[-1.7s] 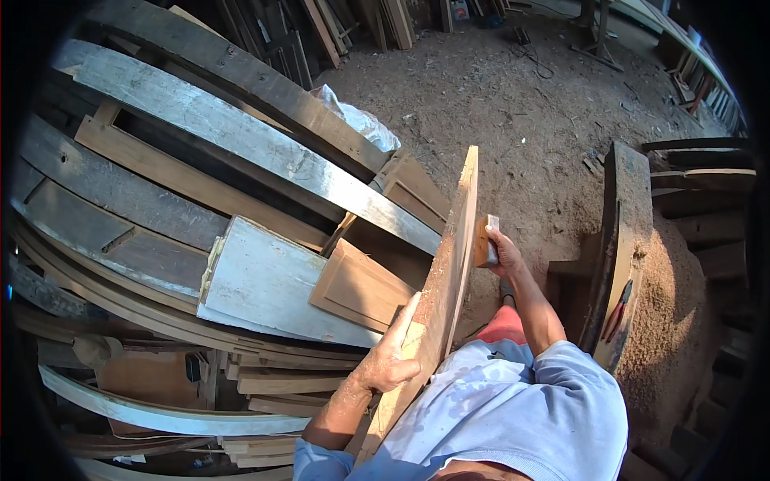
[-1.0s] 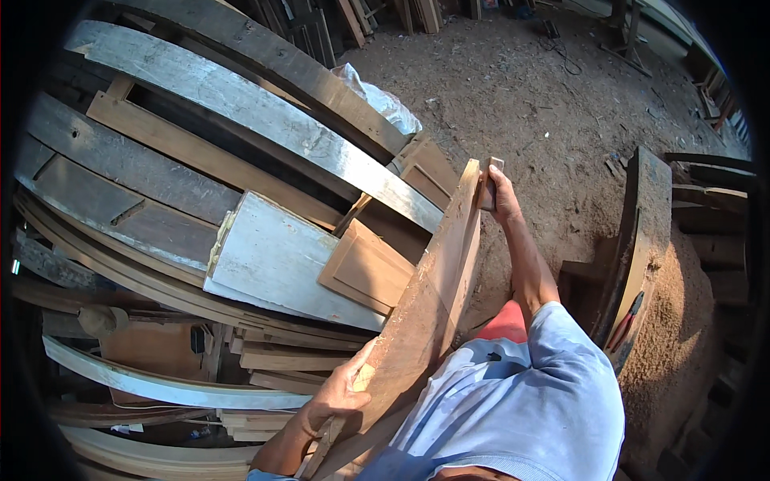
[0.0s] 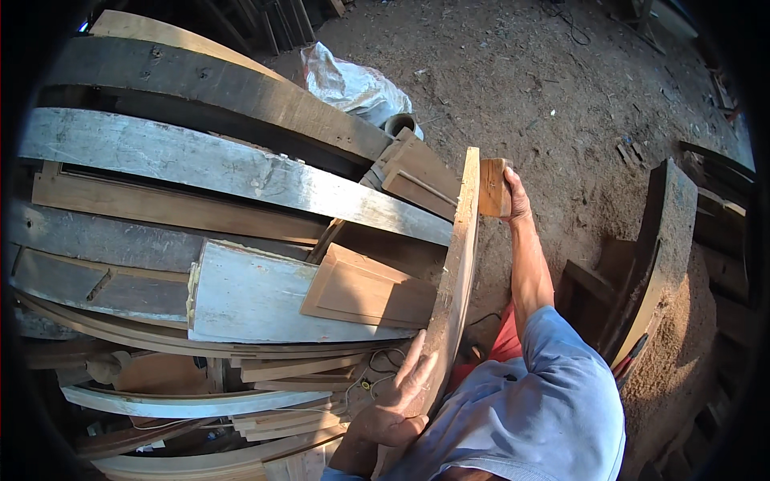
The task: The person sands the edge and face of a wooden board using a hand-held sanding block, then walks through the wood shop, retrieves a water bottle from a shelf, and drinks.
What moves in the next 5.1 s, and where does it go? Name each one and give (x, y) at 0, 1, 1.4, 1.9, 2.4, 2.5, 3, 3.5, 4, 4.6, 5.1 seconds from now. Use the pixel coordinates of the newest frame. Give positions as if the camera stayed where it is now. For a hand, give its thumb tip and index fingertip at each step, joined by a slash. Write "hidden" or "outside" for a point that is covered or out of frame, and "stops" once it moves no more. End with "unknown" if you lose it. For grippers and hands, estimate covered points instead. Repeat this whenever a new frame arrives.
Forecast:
light wooden board: (452, 295) (536, 222) (599, 177) (595, 183) (541, 248) (524, 276) (436, 449) (458, 382) (493, 315) (609, 204) (601, 164)
wooden sanding block: (494, 188) (569, 89) (635, 68) (647, 99) (622, 125) (613, 152) (554, 363) (507, 327) (501, 310) (582, 227) (599, 198)
left hand: (426, 422)/(425, 348) (516, 359)/(514, 347) (577, 315)/(571, 302) (564, 301)/(558, 298) (510, 356)/(516, 246) (506, 357)/(506, 248) (394, 465)/(421, 403) outside (439, 444)/(465, 412) (689, 279)/(639, 283) (634, 252)/(605, 255)
right hand: (504, 170)/(485, 169) (579, 68)/(555, 66) (644, 50)/(616, 39) (655, 82)/(630, 69) (639, 109)/(608, 91) (631, 137)/(598, 111) (602, 375)/(546, 303) (523, 309)/(499, 297) (500, 297)/(487, 287) (583, 202)/(567, 200) (593, 183)/(580, 178)

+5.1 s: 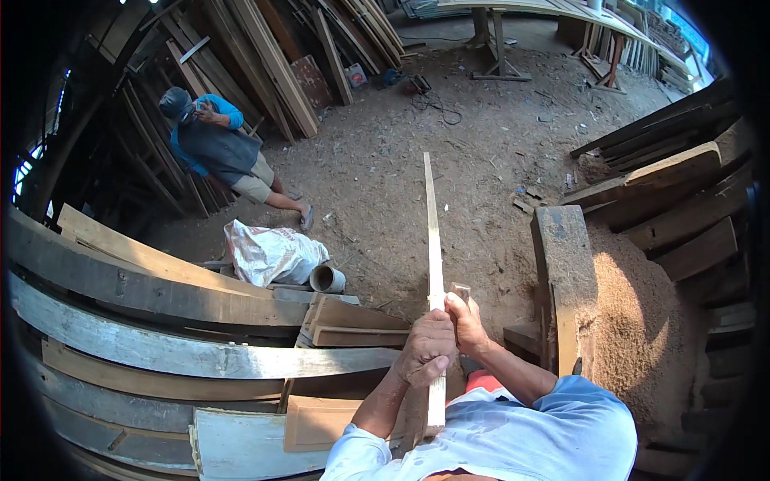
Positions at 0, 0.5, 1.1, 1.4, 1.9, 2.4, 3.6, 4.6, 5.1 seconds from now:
light wooden board: (436, 289) (392, 350) (387, 370) (391, 387) (392, 386) (403, 370) (390, 379) (396, 385) (399, 381)
wooden sanding block: (461, 301) (417, 364) (408, 365) (412, 412) (421, 400) (423, 331) (411, 338) (409, 382) (411, 380)
left hand: (446, 360)/(441, 362) (365, 462)/(385, 413) (405, 439)/(390, 423) (411, 437)/(403, 422) (425, 448)/(404, 428) (422, 448)/(403, 427) (380, 470)/(368, 450) outside/(383, 458) (398, 442)/(390, 420)
right hand: (447, 295)/(442, 291) (406, 349)/(408, 345) (402, 347)/(400, 349) (407, 399)/(398, 391) (408, 401)/(424, 370) (412, 320)/(416, 307) (402, 331)/(417, 313) (400, 370)/(413, 351) (403, 378)/(420, 358)

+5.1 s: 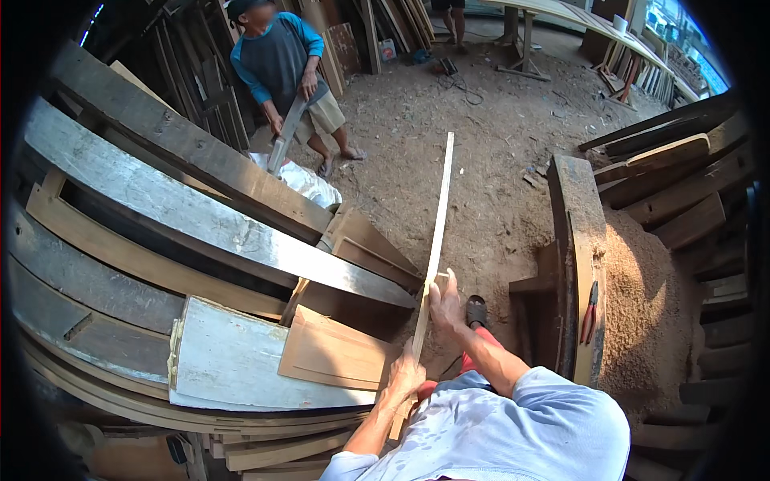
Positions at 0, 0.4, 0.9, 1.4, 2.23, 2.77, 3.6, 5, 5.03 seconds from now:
light wooden board: (428, 289) (431, 255) (443, 216) (439, 210) (435, 204) (429, 197) (389, 204) (389, 197) (391, 195)
wooden sanding block: (442, 289) (449, 196) (458, 170) (450, 172) (562, 165) (573, 211) hidden hidden hidden
left hand: (418, 365)/(411, 338) (417, 364)/(405, 339) (443, 250)/(435, 230) (441, 254)/(429, 236) (434, 179)/(424, 175) (430, 177)/(422, 175) (366, 186)/(365, 181) (367, 167)/(342, 160) (367, 163)/(342, 157)
right hand: (434, 284)/(452, 267) (441, 192)/(456, 181) (452, 166)/(463, 160) (443, 166)/(454, 162) (565, 158)/(565, 161) (584, 208)/(593, 213) (564, 188)/(572, 190) (525, 156)/(529, 163) (524, 156)/(527, 163)

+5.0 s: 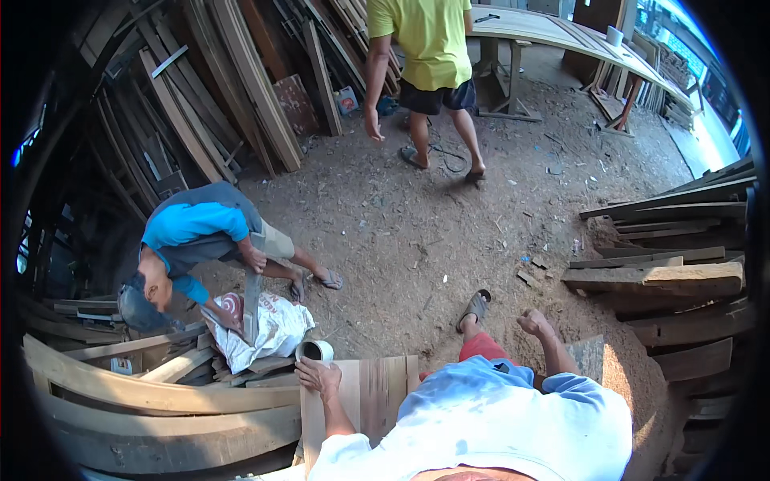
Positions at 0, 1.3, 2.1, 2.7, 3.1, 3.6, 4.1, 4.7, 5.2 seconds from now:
left hand: (330, 364)/(301, 359) (432, 125)/(429, 128) (434, 71)/(435, 73) (423, 57)/(422, 61) (417, 35)/(416, 37) (405, 44)/(406, 48) (390, 24)/(393, 28) (385, 36)/(386, 38) (347, 28)/(348, 30)
right hand: (519, 321)/(522, 322) (503, 149)/(505, 161) (466, 27)/(471, 27) (467, 27)/(473, 28) (445, 6)/(449, 6) (427, 12)/(429, 14) (435, 36)/(438, 40) (393, 20)/(393, 23) (393, 22)/(396, 23)

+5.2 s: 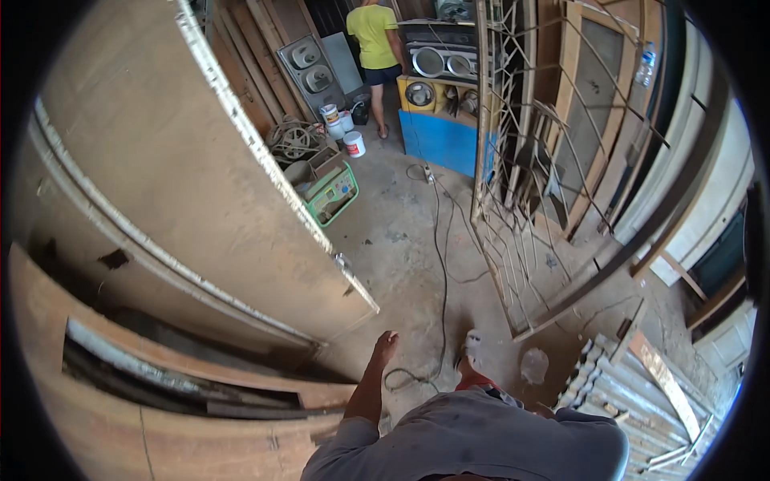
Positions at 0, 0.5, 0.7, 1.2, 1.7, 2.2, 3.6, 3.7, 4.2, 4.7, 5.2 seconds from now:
left hand: (396, 334)/(397, 334) (393, 324)/(393, 331) (381, 271)/(381, 277) (346, 175)/(348, 178) (349, 150)/(348, 154) (349, 102)/(349, 105) (386, 69)/(385, 70) (394, 71)/(393, 74) (405, 65)/(406, 68) (400, 66)/(399, 67) (409, 68)/(406, 69)
right hand: (524, 414)/(527, 417) (444, 212)/(444, 215) (447, 208)/(447, 210) (432, 184)/(436, 189) (392, 126)/(392, 127) (400, 111)/(403, 114) (411, 70)/(412, 74) (416, 70)/(417, 73) (417, 73)/(414, 74) (401, 79)/(402, 80) (384, 76)/(382, 79)

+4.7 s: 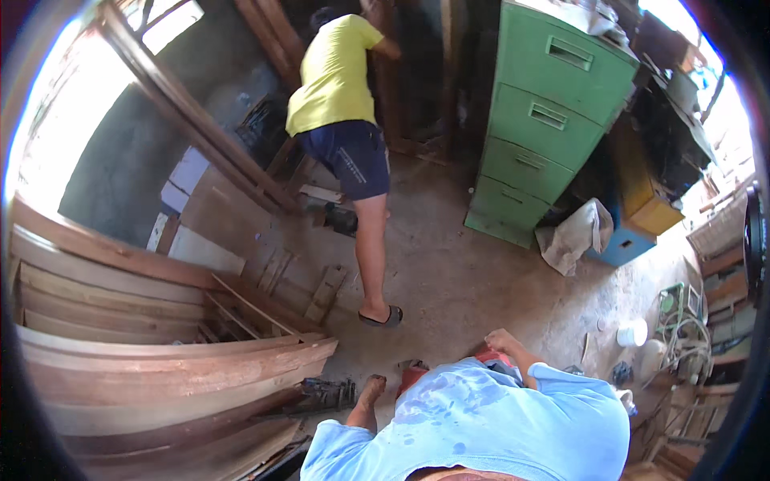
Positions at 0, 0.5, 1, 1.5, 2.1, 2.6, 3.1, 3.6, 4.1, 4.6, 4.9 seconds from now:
left hand: (385, 380)/(386, 383) (436, 339)/(434, 346) (541, 298)/(532, 303) (602, 255)/(600, 259) (660, 255)/(654, 257) (676, 219)/(672, 222) (671, 249)/(668, 253) (673, 212)/(672, 217) (682, 180)/(680, 183) (681, 173)/(681, 174) (680, 161)/(680, 161)
right hand: (487, 346)/(488, 343) (538, 367)/(535, 373) (604, 337)/(598, 342) (600, 358)/(596, 363) (693, 275)/(691, 277) (688, 284)/(686, 286) (706, 219)/(704, 220) (710, 187)/(703, 184) (702, 196)/(701, 198) (702, 157)/(697, 156) (705, 183)/(704, 187)

